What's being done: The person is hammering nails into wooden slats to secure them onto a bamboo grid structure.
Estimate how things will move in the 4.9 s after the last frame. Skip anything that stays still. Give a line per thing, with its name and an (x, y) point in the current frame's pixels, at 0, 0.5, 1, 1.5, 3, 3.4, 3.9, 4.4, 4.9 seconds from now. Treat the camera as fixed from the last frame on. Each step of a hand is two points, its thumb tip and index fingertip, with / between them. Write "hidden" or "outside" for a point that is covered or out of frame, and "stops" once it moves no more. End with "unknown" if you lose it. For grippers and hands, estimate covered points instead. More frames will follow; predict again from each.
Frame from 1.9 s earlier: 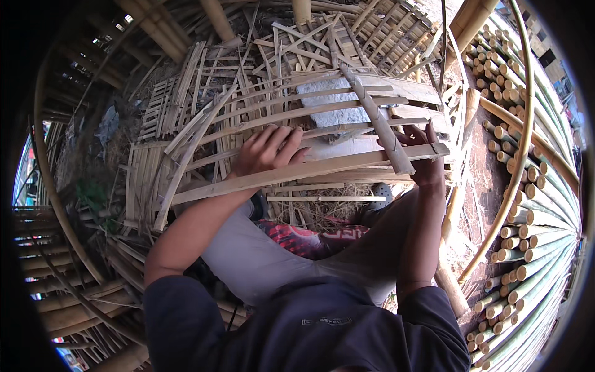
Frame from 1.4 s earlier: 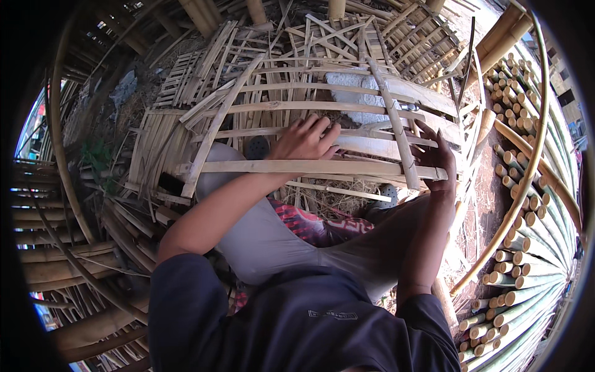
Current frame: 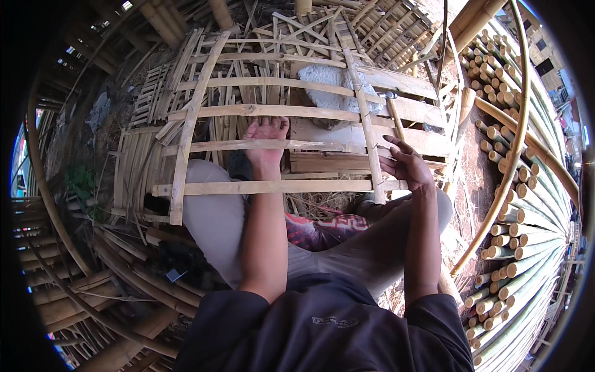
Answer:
bamboo slat grid panel: (277, 112) (277, 112) (276, 111) (233, 87) (233, 72) (236, 82) (263, 100) (254, 94) (256, 104)
left hand: (256, 120)/(257, 110) (250, 81)/(261, 70) (255, 55)/(255, 75) (219, 23)/(214, 41) (192, 19)/(211, 24) (210, 38)/(221, 39) (228, 104)/(232, 92) (137, 138)/(134, 135) outside/(323, 360)
right hand: (393, 150)/(386, 138) (392, 155)/(385, 142) (389, 152)/(382, 138) (368, 129)/(366, 128) (319, 111)/(301, 100) (318, 115)/(314, 93) (323, 130)/(320, 114) (314, 142)/(315, 128) (316, 132)/(317, 121)

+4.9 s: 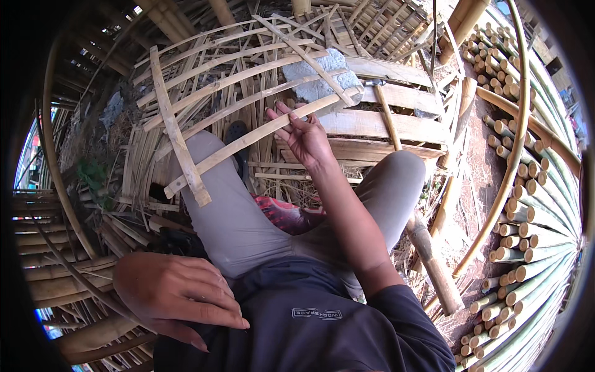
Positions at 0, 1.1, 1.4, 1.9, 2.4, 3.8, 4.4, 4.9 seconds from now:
hammer with wooden handle: (388, 114) (388, 114) (388, 114) (388, 114) (388, 114) (396, 114) (415, 87) (361, 110)
left hand: (217, 345)/(247, 320) (268, 67)/(256, 75) (271, 70)/(255, 78) (264, 69)/(251, 78) (278, 69)/(268, 72) stops
right hand: (293, 115)/(295, 105) (290, 119)/(295, 109) (291, 124)/(295, 114) (291, 118)/(293, 108) (291, 117)/(291, 112) (387, 115)/(398, 117) (407, 95)/(413, 100) (380, 114)/(376, 101)

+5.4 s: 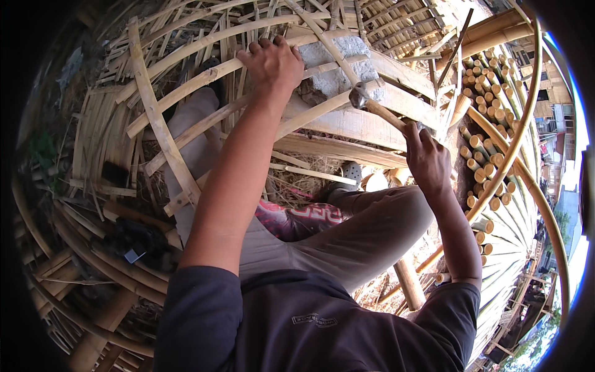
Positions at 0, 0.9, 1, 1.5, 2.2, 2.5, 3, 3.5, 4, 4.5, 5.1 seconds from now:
hammer with wooden handle: (390, 118) (411, 129) (414, 127) (410, 114) (427, 100) (408, 105) (422, 100) (432, 102) (421, 102) (430, 97) (395, 116)
right hand: (413, 138)/(411, 125) (421, 136)/(422, 131) (419, 132)/(421, 126) (413, 129)/(417, 124) (423, 121)/(426, 129) (414, 125)/(418, 130) (418, 117)/(419, 126) (422, 122)/(422, 123) (418, 123)/(420, 131) (420, 117)/(420, 126) (395, 132)/(396, 140)

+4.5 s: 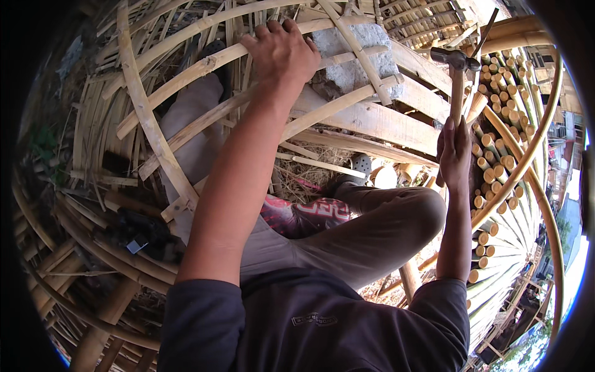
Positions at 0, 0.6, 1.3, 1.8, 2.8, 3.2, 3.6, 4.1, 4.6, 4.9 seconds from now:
bamboo slat grid panel: (242, 55) (243, 52) (244, 51) (243, 39) (261, 57) stops
hammer with wooden handle: (456, 102) (416, 118) (446, 130) (444, 128) (448, 126) (430, 104) (411, 103) (408, 93) (414, 104) (430, 111)
left hand: (302, 41)/(285, 21) (303, 41)/(287, 21) (307, 38)/(286, 25) (295, 25)/(275, 22) (328, 53)/(306, 41) (330, 54)/(308, 37) (330, 55)/(309, 39) stops
right hand: (442, 121)/(440, 130) (414, 133)/(414, 142) (451, 128)/(439, 136) (449, 125)/(433, 132) (448, 127)/(440, 135) (430, 123)/(431, 131) (423, 130)/(429, 128) (423, 126)/(430, 127) (424, 125)/(431, 127) (424, 132)/(431, 135)

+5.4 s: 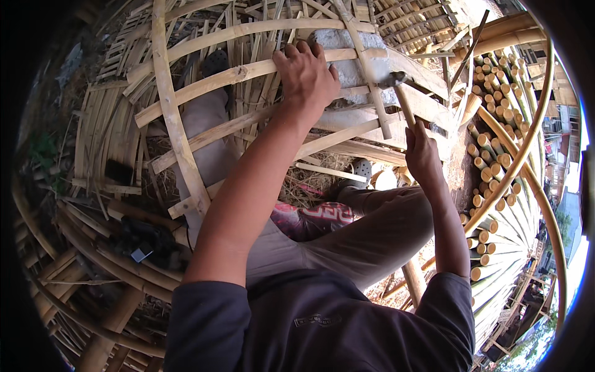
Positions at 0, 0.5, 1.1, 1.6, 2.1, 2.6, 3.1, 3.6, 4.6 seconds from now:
hammer with wooden handle: (408, 112) (412, 110) (434, 111) (447, 119) (448, 119) (444, 119) (441, 118) (433, 113) (417, 92)
left hand: (327, 67)/(308, 52) (322, 69)/(305, 52) (327, 68)/(306, 51) (320, 53)/(303, 54) (323, 62)/(310, 63) (325, 69)/(307, 74) (330, 59)/(303, 66) (329, 61)/(308, 70) (334, 63)/(312, 73)
right hand: (415, 128)/(420, 130) (415, 128)/(417, 133) (431, 120)/(424, 131) (447, 121)/(437, 132) (448, 121)/(438, 132) (445, 122)/(435, 132) (443, 122)/(431, 130) (432, 122)/(425, 131) (420, 117)/(425, 118)

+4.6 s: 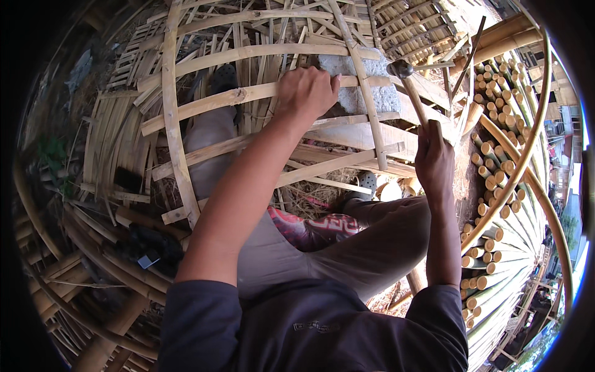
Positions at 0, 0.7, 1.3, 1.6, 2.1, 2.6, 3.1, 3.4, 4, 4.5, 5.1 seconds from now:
bamboo slat grid panel: (265, 91) (263, 94) (261, 94) (262, 95) (261, 95) (261, 96) (262, 95) (262, 97) (261, 95) (263, 93) (250, 86)
hammer with wooden handle: (417, 104) (392, 99) (386, 111) (405, 102) (405, 102) (414, 98) (443, 97) (421, 103) (401, 104) (425, 111) (426, 123)
left hand: (338, 79)/(317, 89) (338, 81)/(322, 90) (338, 82)/(322, 91) (339, 81)/(322, 90) (338, 82)/(320, 92) (336, 81)/(318, 90) (335, 81)/(318, 91) (336, 82)/(320, 93) (334, 78)/(317, 94) (333, 76)/(316, 93) (312, 59)/(297, 72)
right hand: (421, 128)/(425, 130) (407, 121)/(412, 115) (401, 128)/(409, 130) (415, 127)/(421, 125) (413, 122)/(418, 123) (416, 119)/(421, 125) (432, 112)/(427, 122) (419, 115)/(418, 126) (405, 119)/(408, 123) (424, 130)/(425, 141) (426, 145)/(427, 152)

